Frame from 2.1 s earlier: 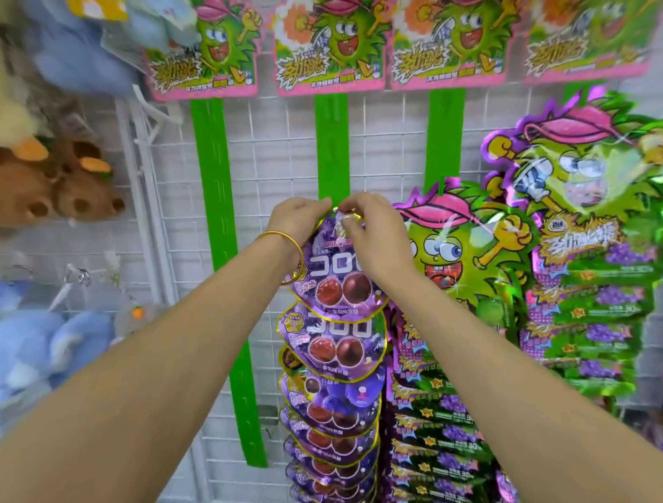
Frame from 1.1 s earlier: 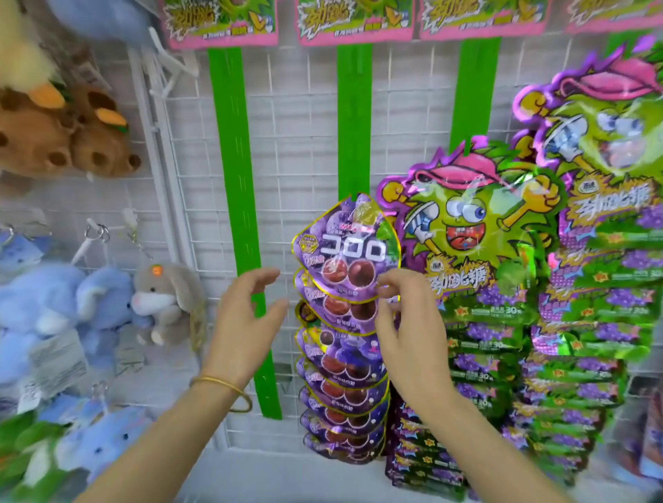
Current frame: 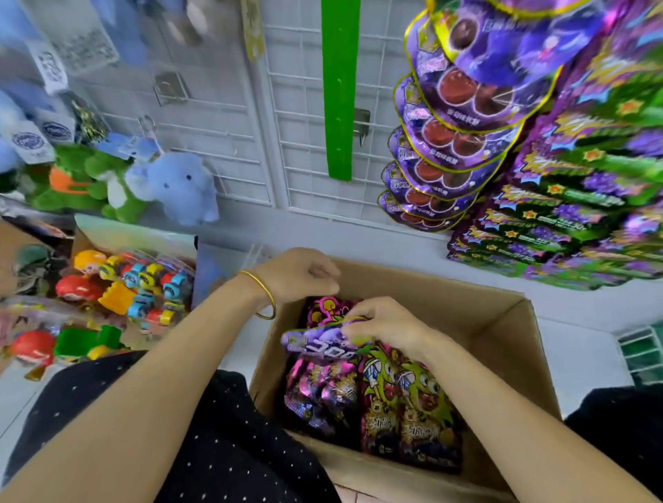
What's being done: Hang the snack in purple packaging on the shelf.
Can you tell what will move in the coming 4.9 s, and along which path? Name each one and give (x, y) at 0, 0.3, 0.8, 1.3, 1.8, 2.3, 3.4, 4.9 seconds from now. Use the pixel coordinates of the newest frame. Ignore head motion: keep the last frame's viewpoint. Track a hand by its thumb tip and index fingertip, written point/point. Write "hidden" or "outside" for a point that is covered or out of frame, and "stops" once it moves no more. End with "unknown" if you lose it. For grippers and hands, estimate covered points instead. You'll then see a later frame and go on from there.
purple grape gummy pouch: (326, 340) (382, 296) (513, 88) outside outside outside hidden hidden
green monster candy pouch: hidden hidden hidden hidden hidden hidden (333, 350) (312, 364)
left hand: (338, 286)/(340, 277) (385, 277)/(363, 279) outside unknown
right hand: (342, 333)/(343, 332) (397, 261)/(406, 272) outside unknown

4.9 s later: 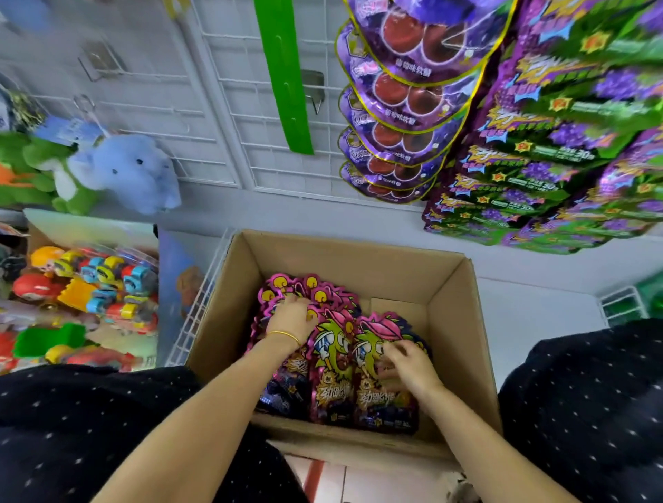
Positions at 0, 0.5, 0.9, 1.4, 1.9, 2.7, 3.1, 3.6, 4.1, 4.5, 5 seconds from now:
green monster candy pouch: (288, 347) (290, 341) (288, 271) (247, 125) (277, 174) (262, 178) (256, 177) (272, 185) (283, 176) stops
green monster candy pouch: (385, 373) (385, 373) (385, 373) (385, 373) (385, 373) (385, 373) (385, 373) (385, 373) (385, 373) (385, 361) (388, 360)
left hand: (315, 317)/(308, 304) (310, 301)/(304, 299) (260, 221)/(243, 217) (219, 40)/(220, 35) (291, 96)/(270, 78) (280, 112)/(271, 133) (278, 113)/(263, 135) (264, 158)/(276, 141) (262, 220)/(269, 190) (283, 284)/(293, 269) (308, 273)/(315, 262)
right hand: (382, 342)/(382, 347) (384, 326)/(383, 322) (343, 248)/(343, 228) (290, 142)/(286, 136) (302, 159)/(297, 159) (287, 131)/(297, 135) (283, 126)/(297, 128) (309, 163)/(312, 150) (393, 305)/(383, 288) (379, 345)/(390, 314) (393, 328)/(398, 327)

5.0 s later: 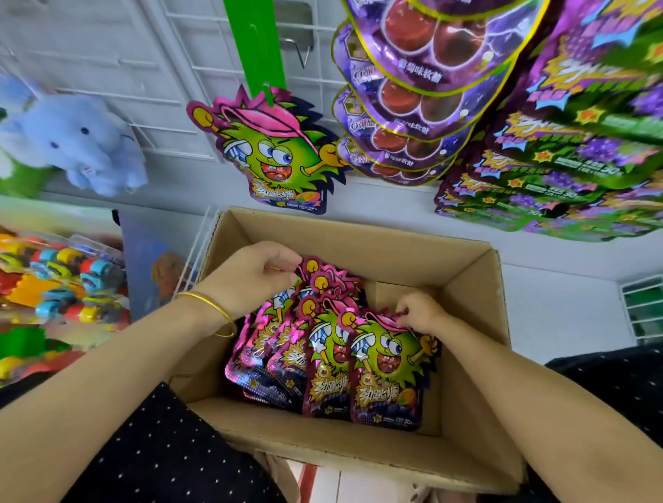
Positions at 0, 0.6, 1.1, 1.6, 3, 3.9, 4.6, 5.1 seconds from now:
green monster candy pouch: (390, 365) (308, 280) (240, 133) (226, 131) (225, 147) (225, 124) stops
green monster candy pouch: (329, 358) (329, 358) (329, 358) (329, 358) (329, 358) (329, 358) (326, 359) (315, 339)
left hand: (296, 273)/(305, 259) (298, 213)/(290, 216) (242, 11)/outside (258, 5)/(215, 48) (184, 101)/(187, 48) (191, 172)/(202, 147) (236, 237)/(249, 221) (307, 292)/(300, 282)
right hand: (395, 320)/(400, 318) (323, 205)/(348, 215) (272, 94)/(259, 84) (275, 51)/(281, 49) (312, 115)/(291, 37) (300, 206)/(266, 171) (319, 319)/(314, 289) (318, 278)/(321, 273)

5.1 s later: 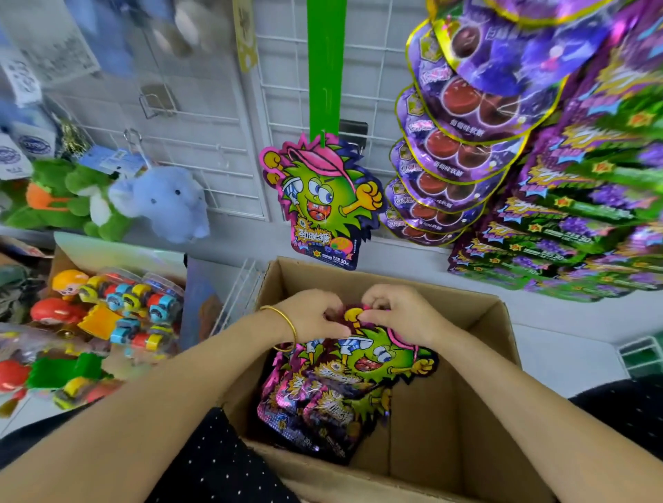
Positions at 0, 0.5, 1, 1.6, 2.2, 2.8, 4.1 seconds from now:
green monster candy pouch: (373, 358) (311, 327) (297, 282) (306, 201) (306, 132) (305, 138) (310, 163)
left hand: (350, 328)/(342, 321) (300, 290)/(293, 296) (271, 238)/(274, 236) (316, 86)/(304, 75) (338, 58)/(308, 88) (333, 55)/(308, 83) (301, 120)/(307, 102)
right hand: (359, 317)/(362, 313) (355, 244)/(341, 263) (354, 246)/(354, 248) (346, 163)/(337, 164) (343, 86)/(361, 97) (349, 101)/(350, 86) (333, 119)/(350, 111)

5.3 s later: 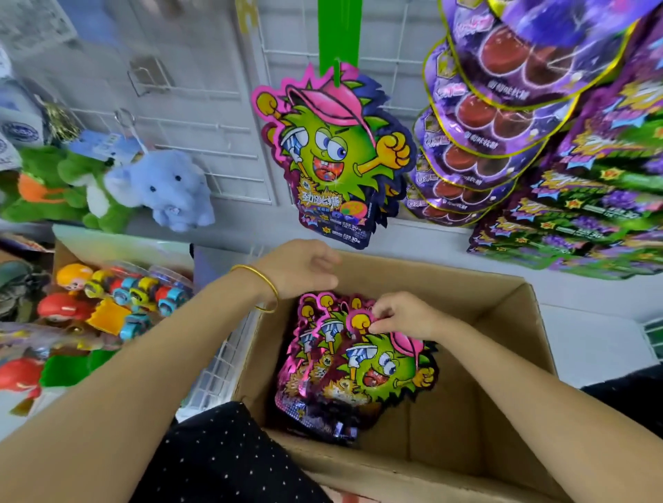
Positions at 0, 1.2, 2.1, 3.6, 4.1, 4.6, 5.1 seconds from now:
green monster candy pouch: (381, 363) (344, 103) (334, 124) (341, 198) stops
green monster candy pouch: hidden hidden hidden (384, 361) (371, 280) (360, 172) (336, 77)
left hand: (338, 278)/(341, 256) outside outside/(326, 5) (349, 264)/(349, 248) (330, 252)/(323, 258) outside outside
right hand: (368, 331)/(374, 329) (359, 3)/(370, 6) (360, 36)/(366, 18) (384, 328)/(382, 325) (397, 243)/(407, 252) (370, 53)/(398, 74) outside

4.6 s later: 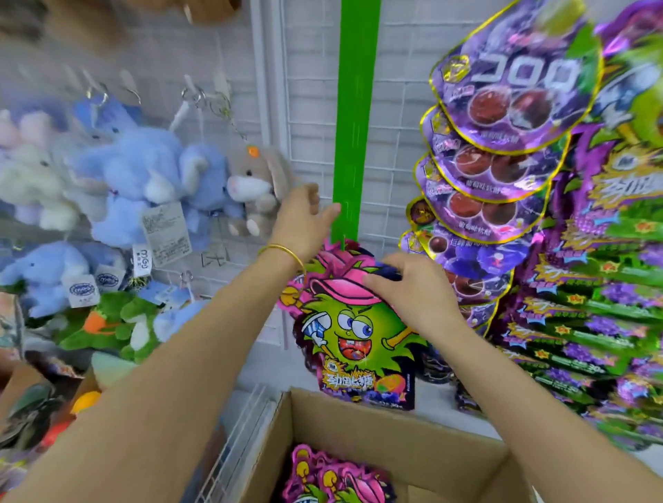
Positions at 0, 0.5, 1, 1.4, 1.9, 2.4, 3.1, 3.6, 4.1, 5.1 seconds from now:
green monster candy pouch: (354, 334) (340, 267) (341, 282) (345, 276) stops
green monster candy pouch: (354, 490) (354, 490) (354, 490) (354, 490) outside outside (366, 423) (352, 259) (345, 238) (345, 250)
left hand: (336, 202)/(318, 186) (354, 174)/(334, 192) (346, 197)/(340, 195) (319, 356)/(323, 331) (305, 385)/(310, 370) (340, 437)/(341, 413) (335, 380)/(338, 376) (357, 142)/(344, 157) (361, 131)/(342, 158) (336, 399)/(341, 373)
right hand: (358, 273)/(375, 286) (357, 198)/(373, 206) (350, 222)/(368, 221) (374, 344)/(368, 327) (353, 496)/(363, 451) (364, 477)/(374, 479) (384, 372)/(384, 374) (368, 196)/(378, 191) (361, 158)/(375, 150) (399, 440)/(395, 423)

